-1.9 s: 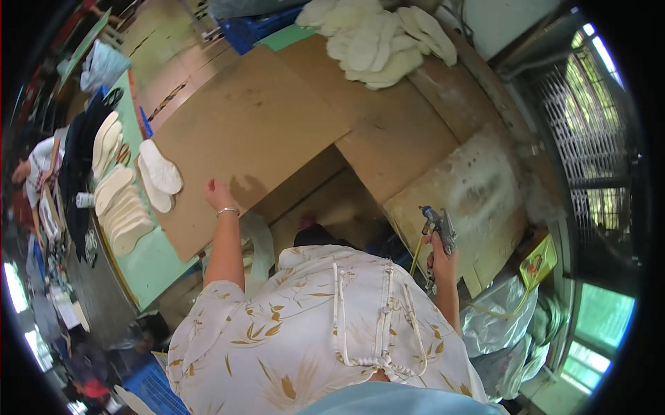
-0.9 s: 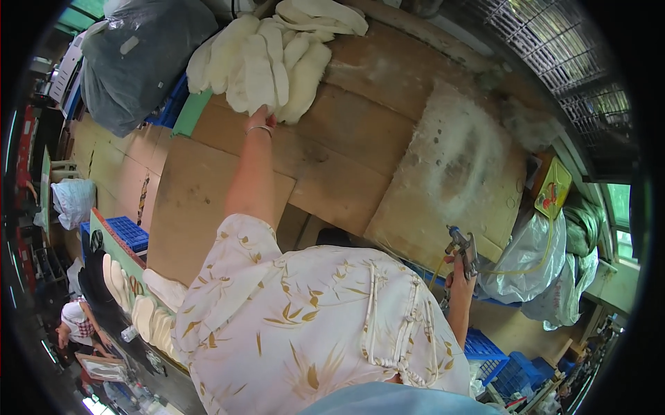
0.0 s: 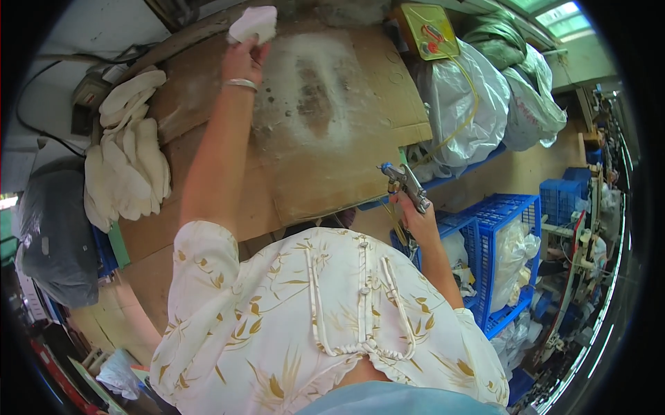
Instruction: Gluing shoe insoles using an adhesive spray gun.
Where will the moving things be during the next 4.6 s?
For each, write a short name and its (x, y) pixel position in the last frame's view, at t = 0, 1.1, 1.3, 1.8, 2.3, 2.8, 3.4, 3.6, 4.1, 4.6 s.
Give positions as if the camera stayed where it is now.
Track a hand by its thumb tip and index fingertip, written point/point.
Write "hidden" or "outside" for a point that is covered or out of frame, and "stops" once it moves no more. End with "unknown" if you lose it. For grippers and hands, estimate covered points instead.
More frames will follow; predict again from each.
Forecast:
metal spray gun: (407, 185) (422, 149) (390, 146) (361, 100) (366, 101) (366, 96) (366, 131) (368, 112) (371, 119) (374, 159)
white insole: (253, 25) (321, 114) stops
left hand: (251, 40)/(247, 36) (323, 155)/(320, 158) (325, 158)/(324, 164) (330, 160)/(331, 167) stops
right hand: (402, 194)/(396, 199) (419, 161)/(411, 163) (387, 161)/(387, 161) (355, 111)/(363, 121) (361, 112)/(365, 122) (361, 107)/(368, 117) (363, 141)/(371, 149) (363, 125)/(370, 133) (368, 131)/(375, 140) (374, 171)/(382, 175)

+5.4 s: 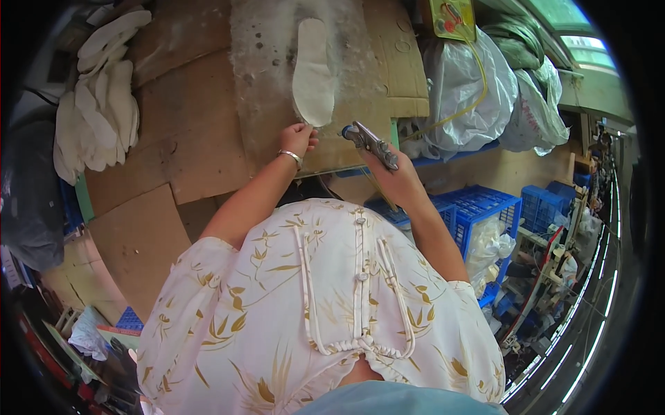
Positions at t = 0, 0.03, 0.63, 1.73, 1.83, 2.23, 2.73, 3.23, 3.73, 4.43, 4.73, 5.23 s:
metal spray gun: (371, 144) (371, 144) (381, 89) (424, 91) (416, 93) (366, 113) (262, 169) (232, 207) (232, 217) (260, 207) (317, 179) (404, 165)
white insole: (313, 74) (312, 74) hidden (317, 60) (305, 51) (121, 198) (112, 321) (141, 340) (138, 354) (164, 331) stops
right hand: (368, 157)/(374, 161) (369, 157)/(375, 161) (375, 101)/(380, 112) (419, 102)/(408, 103) (412, 106)/(403, 107) (372, 125)/(366, 124) (270, 178)/(272, 173) (236, 216)/(242, 210) (238, 225)/(243, 218) (267, 218)/(275, 216) (320, 195)/(324, 192) (401, 176)/(397, 183)

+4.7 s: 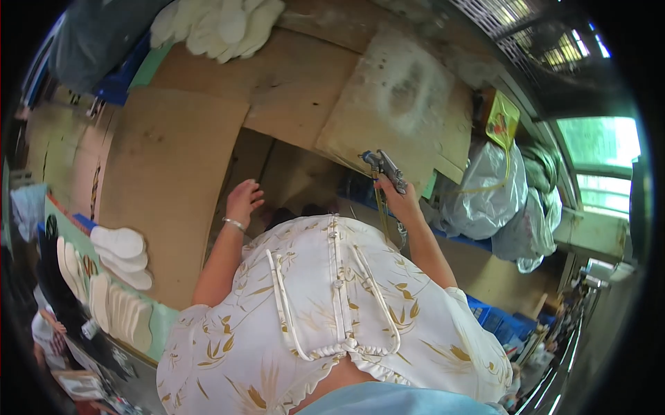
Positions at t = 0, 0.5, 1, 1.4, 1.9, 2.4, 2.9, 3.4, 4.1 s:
metal spray gun: (387, 169) (443, 197) (441, 184) (442, 182) (440, 174) (435, 155) (441, 164) (451, 195) (490, 184)
white insole: (232, 20) (232, 20) (232, 20) (232, 20) (232, 20) (229, 12) outside (428, 16) (399, 100)
left hand: (249, 184)/(250, 184) (322, 155)/(320, 159) (328, 150)/(313, 150) (328, 130)/(324, 133) (325, 136)/(320, 136) (219, 44)/(222, 49) outside (415, 1)/(413, 1) (375, 128)/(371, 129)
right hand: (384, 181)/(382, 184) (439, 203)/(432, 208) (439, 190)/(432, 196) (441, 187)/(435, 190) (439, 179)/(433, 181) (435, 160)/(429, 160) (438, 170)/(431, 170) (448, 200)/(439, 202) (486, 191)/(479, 185)

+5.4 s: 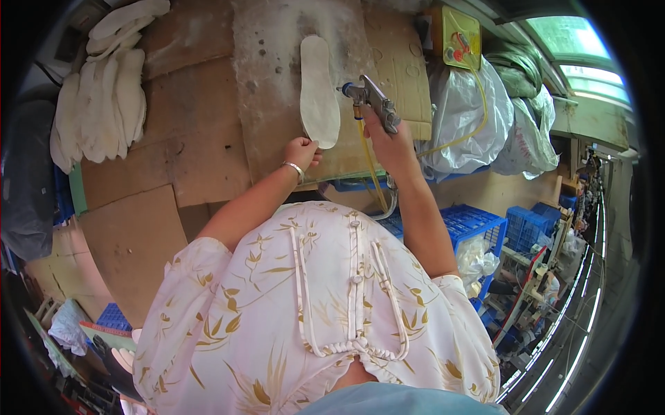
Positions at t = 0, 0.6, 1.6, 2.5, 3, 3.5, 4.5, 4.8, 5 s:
metal spray gun: (374, 101) (369, 139) (375, 126) (371, 88) (379, 152) (420, 109) (262, 198) (238, 218) (237, 221)
white insole: (318, 92) (317, 94) (318, 92) (315, 91) (320, 94) (328, 99) (95, 309) (102, 342) (124, 343)
left hand: (317, 142)/(316, 146) (316, 142)/(315, 147) (314, 142)/(314, 147) (316, 144)/(316, 148) (311, 142)/(312, 145) (308, 125)/(308, 124) (95, 329)/(94, 325) (103, 349)/(101, 346) (127, 344)/(127, 343)
right hand: (367, 113)/(370, 124) (365, 151)/(369, 158) (369, 138)/(373, 147) (367, 101)/(370, 111) (378, 164)/(381, 168) (418, 125)/(408, 126) (272, 204)/(271, 203) (245, 225)/(253, 228) (243, 227)/(251, 231)

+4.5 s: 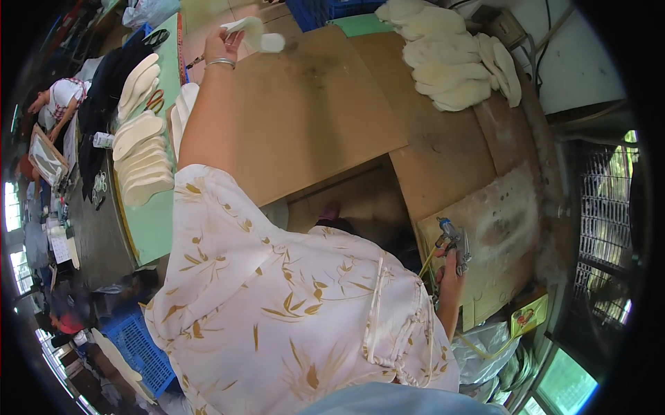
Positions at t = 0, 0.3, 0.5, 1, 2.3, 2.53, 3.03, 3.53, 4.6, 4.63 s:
metal spray gun: (454, 242) (438, 226) (436, 226) (442, 237) (483, 268) (484, 262) (484, 279) (472, 324) (521, 270) (521, 269)
white insole: (253, 33) (192, 38) (195, 70) (217, 107) (257, 81) (257, 81) hidden hidden hidden hidden
white insole: (449, 75) (449, 75) (449, 75) (449, 75) (449, 75) (448, 49) (527, 83) (551, 213) (497, 237) (497, 237)
left hand: (222, 29)/(225, 28) (181, 38)/(183, 36) (188, 75)/(187, 73) (225, 133)/(231, 133) (412, 81)/(419, 67) (410, 77)/(418, 66) (510, 71)/(503, 70) (531, 208)/(530, 202) (460, 249)/(455, 250) (460, 249)/(455, 251)
right hand: (454, 251)/(448, 248) (437, 235)/(428, 240) (435, 233)/(426, 239) (442, 244)/(434, 247) (481, 273)/(477, 269) (482, 268)/(478, 263) (481, 283)/(474, 279) (470, 325)/(462, 319) (518, 269)/(509, 272) (518, 268)/(508, 272)

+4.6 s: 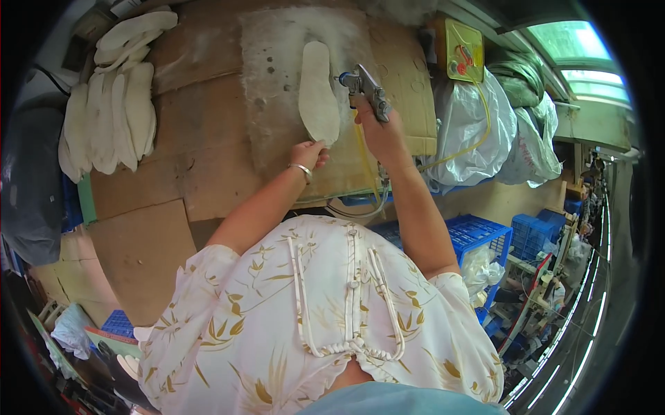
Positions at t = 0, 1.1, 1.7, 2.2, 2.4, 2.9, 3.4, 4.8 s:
metal spray gun: (366, 90) (359, 104) (364, 139) (371, 158) (375, 150) (374, 114) (374, 67) (378, 139)
right hand: (359, 101)/(362, 111) (353, 114)/(360, 128) (359, 151)/(364, 159) (368, 169)/(373, 178) (371, 162)/(375, 171) (369, 126)/(374, 136) (366, 75)/(369, 93) (374, 152)/(380, 157)

